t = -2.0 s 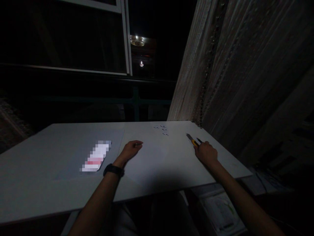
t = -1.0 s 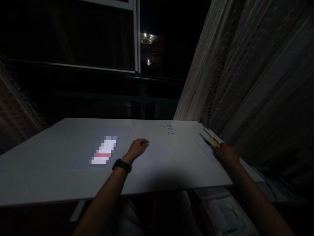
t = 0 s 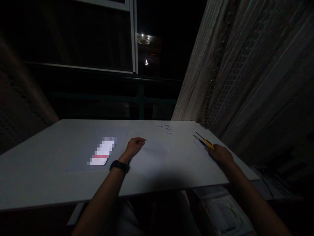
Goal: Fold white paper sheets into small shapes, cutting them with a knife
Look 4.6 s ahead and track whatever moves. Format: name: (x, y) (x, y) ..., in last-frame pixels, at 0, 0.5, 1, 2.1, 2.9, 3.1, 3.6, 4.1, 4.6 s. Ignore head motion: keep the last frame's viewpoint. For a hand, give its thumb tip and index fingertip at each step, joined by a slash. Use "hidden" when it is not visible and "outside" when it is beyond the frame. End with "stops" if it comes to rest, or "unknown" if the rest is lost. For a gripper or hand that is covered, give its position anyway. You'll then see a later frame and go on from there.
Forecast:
yellow utility knife: (210, 145) (198, 167) (195, 186) (181, 163) (183, 160) (185, 164) (186, 167) (184, 168) (185, 172)
left hand: (144, 143)/(145, 141) (158, 175)/(157, 160) (159, 187)/(160, 168) (165, 155)/(168, 149) (164, 157)/(166, 150) (165, 158)/(166, 150) (167, 161)/(167, 150) unknown
right hand: (206, 148)/(213, 150) (194, 170)/(193, 167) (196, 195)/(191, 180) (177, 165)/(177, 160) (183, 163)/(178, 156) (185, 169)/(179, 161) (182, 171)/(178, 161) (182, 170)/(178, 164) (185, 174)/(181, 168)

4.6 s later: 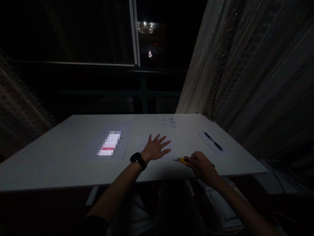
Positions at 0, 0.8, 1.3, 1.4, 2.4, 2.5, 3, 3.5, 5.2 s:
yellow utility knife: (187, 162) (182, 166) (182, 165) (181, 165) (171, 169) (171, 168) (177, 163) (176, 164) (163, 170)
right hand: (188, 164)/(184, 158) (183, 169)/(179, 162) (182, 167)/(180, 163) (182, 167)/(179, 163) (173, 171)/(170, 165) (174, 171)/(171, 165) (177, 166)/(174, 160) (175, 166)/(172, 160) (163, 171)/(163, 169)

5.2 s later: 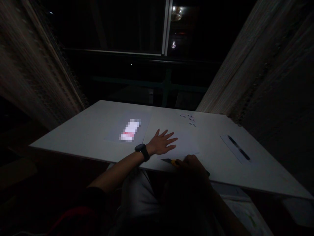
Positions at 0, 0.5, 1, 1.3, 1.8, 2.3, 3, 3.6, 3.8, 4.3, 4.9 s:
yellow utility knife: (179, 165) (178, 165) (188, 164) (195, 162) (232, 143) (237, 151) stops
white paper half-sheet: hidden hidden hidden hidden hidden (193, 141) (179, 126) (155, 114) (151, 116) (140, 119) (136, 122)
right hand: (179, 165)/(178, 164) (180, 165)/(180, 165) (178, 171)/(177, 169) (200, 166)/(196, 162) (231, 142)/(234, 143) (198, 135)/(195, 135) (196, 122)/(196, 120) (164, 119)/(164, 118) (159, 121)/(159, 119) (141, 123)/(140, 124) (170, 139)/(168, 130)

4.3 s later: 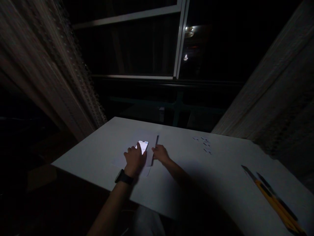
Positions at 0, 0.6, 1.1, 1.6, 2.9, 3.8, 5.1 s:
white paper sheet: (182, 179) (182, 179) (183, 171) (195, 166) (202, 166) (199, 156) (190, 146)
white paper half-sheet: (149, 149) (142, 156) stops
left hand: (145, 151)/(138, 144) (147, 152)/(142, 143) (176, 153)/(173, 149) (186, 149)/(184, 153) (181, 149)/(178, 147) (187, 163)/(183, 157) (183, 146)/(188, 144)
right hand: (151, 148)/(150, 148) (181, 172)/(179, 159) (193, 160)/(197, 163) (211, 164)/(206, 161) (218, 168)/(210, 157) (214, 159)/(209, 153) (196, 171)/(204, 155)

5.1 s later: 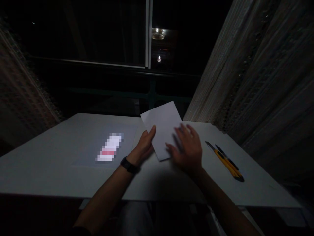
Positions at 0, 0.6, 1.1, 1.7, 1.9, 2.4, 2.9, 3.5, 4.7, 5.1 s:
white paper sheet: (163, 129) (177, 148) (178, 149) (179, 149) (179, 149) (179, 150) (180, 151) (166, 140) (169, 145) (170, 143)
left hand: (156, 126)/(161, 125) (157, 135)/(155, 135) (158, 139)/(155, 139) (157, 138)/(154, 139) (158, 140)/(157, 140) (157, 138)/(155, 138) (157, 141)/(157, 138) (157, 131)/(157, 136) (164, 138)/(163, 134) (166, 140)/(165, 133)
right hand: (168, 146)/(174, 129) (185, 147)/(182, 147) (186, 148)/(181, 146) (187, 149)/(183, 148) (188, 149)/(184, 149) (187, 151)/(180, 145) (188, 149)/(181, 143) (176, 145)/(172, 140) (167, 137)/(169, 131) (169, 135)/(171, 132)

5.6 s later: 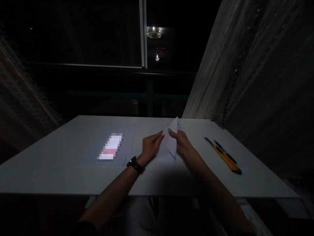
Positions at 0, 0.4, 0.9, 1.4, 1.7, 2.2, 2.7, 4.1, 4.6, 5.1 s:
white paper sheet: (168, 141) (169, 140) (170, 141) (167, 140) (165, 136) (164, 139) (164, 139) hidden hidden (165, 134)
left hand: (164, 138)/(164, 132) (163, 137)/(164, 132) (164, 137)/(164, 131) (160, 134)/(161, 129) (157, 132)/(158, 127) stops
right hand: (168, 131)/(168, 131) (169, 131)/(169, 132) (169, 131)/(170, 132) (167, 118)/(167, 121) (164, 117)/(167, 120) (161, 126)/(163, 127) (162, 125)/(163, 125) unknown

